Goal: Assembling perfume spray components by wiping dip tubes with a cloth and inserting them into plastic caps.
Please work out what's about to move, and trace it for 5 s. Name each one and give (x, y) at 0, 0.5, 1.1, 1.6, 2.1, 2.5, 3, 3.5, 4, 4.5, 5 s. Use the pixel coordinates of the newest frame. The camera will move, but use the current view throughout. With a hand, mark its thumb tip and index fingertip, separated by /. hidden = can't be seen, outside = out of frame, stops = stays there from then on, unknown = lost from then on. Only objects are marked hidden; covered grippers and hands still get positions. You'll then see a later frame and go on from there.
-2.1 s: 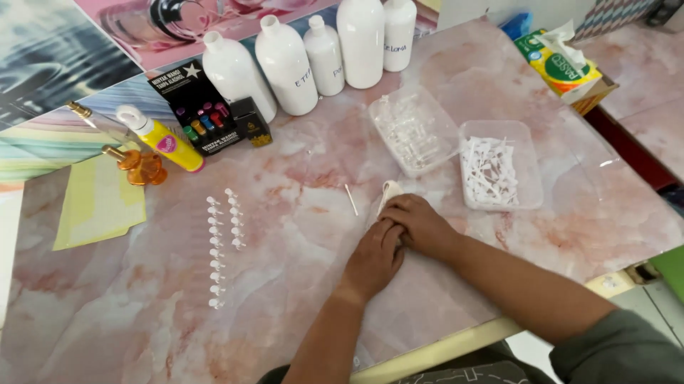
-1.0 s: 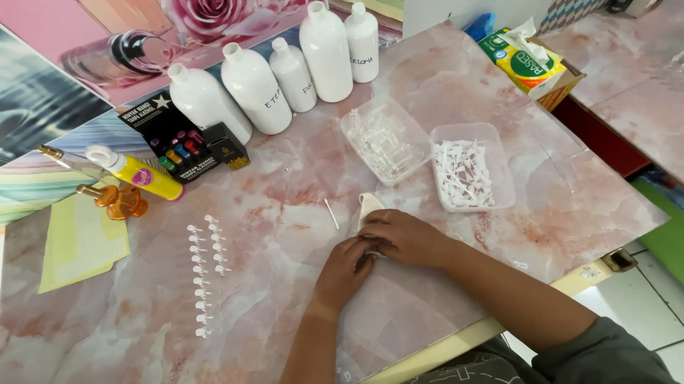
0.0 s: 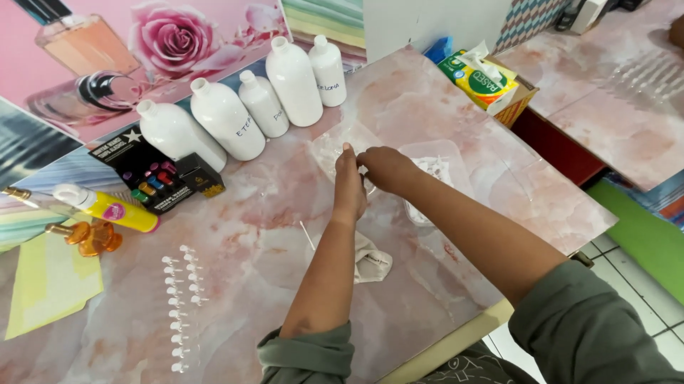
white cotton swab: (308, 236) (308, 236) (308, 236) (308, 236) (308, 236) (308, 236) (308, 236) (317, 234) (327, 232) (319, 245) (312, 250)
small clear vial: (364, 181) (356, 168) (308, 259) (309, 261) (284, 263) (290, 262) (289, 254) (289, 258) (308, 260) (310, 261) (301, 261)
left hand: (347, 136)/(348, 145) (365, 160)/(357, 145) (310, 261)/(291, 231) (312, 264)/(311, 238) (296, 260)/(281, 244) (304, 261)/(286, 244) (298, 257)/(289, 243) (304, 261)/(292, 248) (318, 266)/(314, 248) (322, 267)/(316, 250) (316, 263)/(303, 253)
right hand: (367, 178)/(360, 171) (366, 166)/(358, 160) (309, 269)/(292, 254) (318, 259)/(306, 247) (324, 248)/(316, 239) (321, 257)/(314, 252) (319, 239)/(302, 236) (316, 238)/(311, 237) (330, 228)/(326, 212) (320, 242)/(320, 230) (320, 245)/(319, 241)

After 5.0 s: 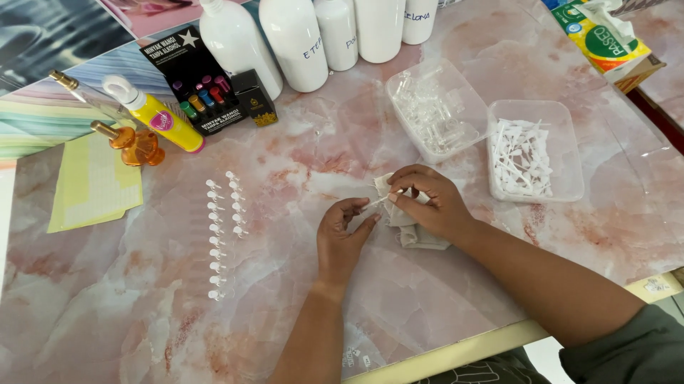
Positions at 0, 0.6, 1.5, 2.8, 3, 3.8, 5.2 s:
small clear vial: (362, 210) (375, 214) (369, 213) (375, 213) (376, 217) (368, 214) (361, 213)
left hand: (379, 216)/(366, 202) (368, 213)/(374, 203) (380, 218)/(365, 200) (382, 214)/(378, 200) (373, 212)/(378, 206) (357, 207)/(376, 219) (371, 218)/(362, 195)
right hand: (391, 196)/(390, 192) (401, 195)/(391, 195) (403, 177)/(400, 186) (398, 185)/(392, 196) (402, 183)/(396, 192) (395, 191)/(387, 203) (394, 196)/(392, 197)

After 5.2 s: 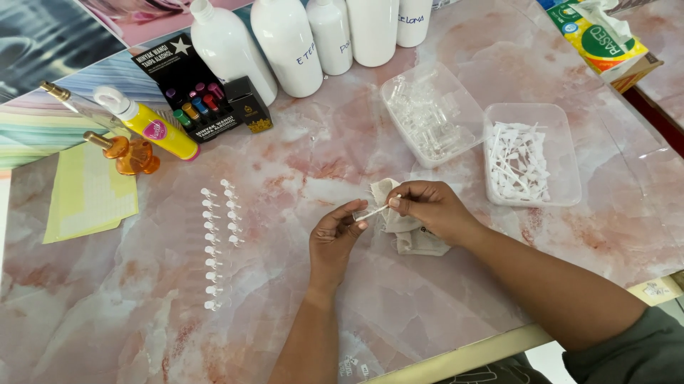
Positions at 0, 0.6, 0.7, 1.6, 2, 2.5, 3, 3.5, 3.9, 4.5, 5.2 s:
small clear vial: (357, 219) (372, 216) (372, 216) (367, 220) stops
left hand: (368, 223)/(358, 201) (385, 229)/(367, 218) (379, 222)/(366, 214) (372, 224)/(355, 199) (372, 223)/(354, 199) (376, 224)/(355, 198) (376, 222)/(355, 193) (377, 226)/(363, 198) (376, 225)/(362, 198) (378, 226)/(359, 196) (375, 223)/(372, 206)
right hand: (391, 201)/(388, 203) (392, 205)/(390, 204) (391, 203)/(389, 204) (386, 204)/(383, 205) (386, 203)/(382, 203) (388, 202)/(385, 199) (390, 197)/(387, 196) (386, 201)/(378, 204) (386, 200)/(385, 206) (384, 200)/(380, 200) (391, 186)/(390, 196)

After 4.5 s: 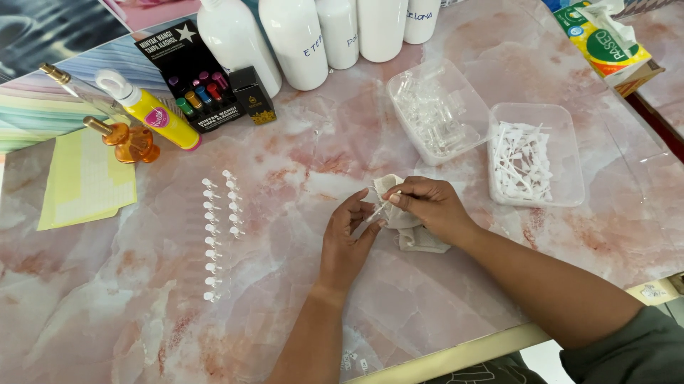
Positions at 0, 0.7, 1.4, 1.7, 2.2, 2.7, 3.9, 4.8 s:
small clear vial: (372, 217) (371, 216) (376, 219) (375, 215) (373, 218) (366, 232) (372, 215) (374, 213)
left hand: (383, 222)/(364, 192) (380, 219)/(377, 202) (387, 225)/(384, 205) (388, 220)/(378, 205) (367, 212)/(378, 216) (355, 211)/(370, 243) (384, 218)/(365, 208) (385, 219)/(372, 208)
right hand: (390, 197)/(385, 196) (396, 183)/(395, 193) (391, 204)/(383, 204) (388, 206)/(381, 202) (394, 194)/(388, 201) (386, 201)/(381, 207) (392, 204)/(389, 200) (396, 208)/(393, 204)

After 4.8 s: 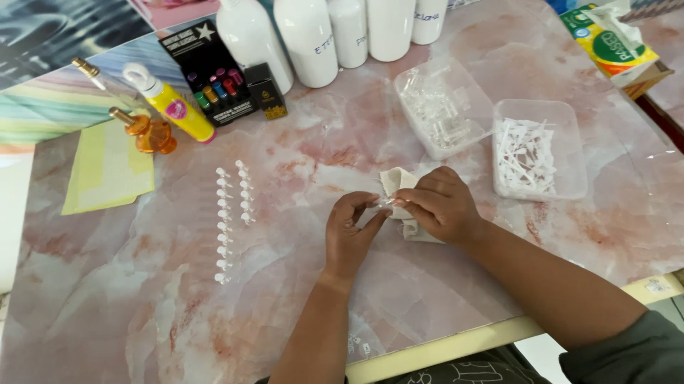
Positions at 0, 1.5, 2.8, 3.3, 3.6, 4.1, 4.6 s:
white cotton swab: (388, 202) (389, 202) (398, 183) (393, 199) (383, 198) (383, 198) (393, 189)
right hand: (399, 197)/(395, 193) (394, 196)/(390, 197) (414, 170)/(407, 176) (396, 195)/(394, 198) (395, 199)/(389, 190) (394, 188)/(390, 192) (408, 173)/(403, 185)

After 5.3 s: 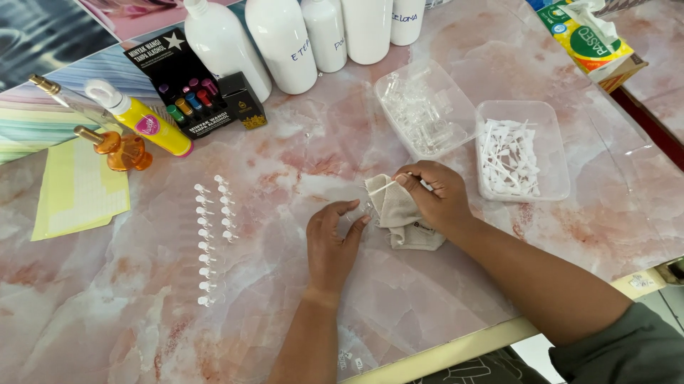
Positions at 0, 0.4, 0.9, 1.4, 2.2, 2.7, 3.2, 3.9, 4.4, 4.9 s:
off-white wiping cloth: (402, 215) (402, 215) (402, 215) (402, 215) (402, 215) (402, 215) (410, 217) (391, 225) (395, 232) (395, 237)
white cotton swab: (383, 188) (374, 204) (371, 207) (374, 209) (364, 192) (356, 198) stops
small clear vial: (358, 213) (360, 215) (354, 215) (363, 216) (330, 201) (337, 208) (363, 210) (367, 219) stops
left hand: (367, 214)/(355, 205) (372, 216)/(360, 209) (368, 214)/(355, 206) (369, 214)/(364, 200) (333, 203)/(328, 189) (354, 210)/(330, 186) (376, 223)/(355, 194) (379, 226)/(365, 202) (387, 227)/(372, 199) (377, 224)/(367, 205)
right hand: (398, 173)/(393, 175) (386, 192)/(379, 196) (383, 192)/(381, 200) (383, 194)/(379, 204) (378, 207)/(366, 201) (382, 201)/(374, 191) (397, 186)/(401, 187) (370, 223)/(370, 212) (374, 228)/(369, 213) (376, 230)/(368, 216)

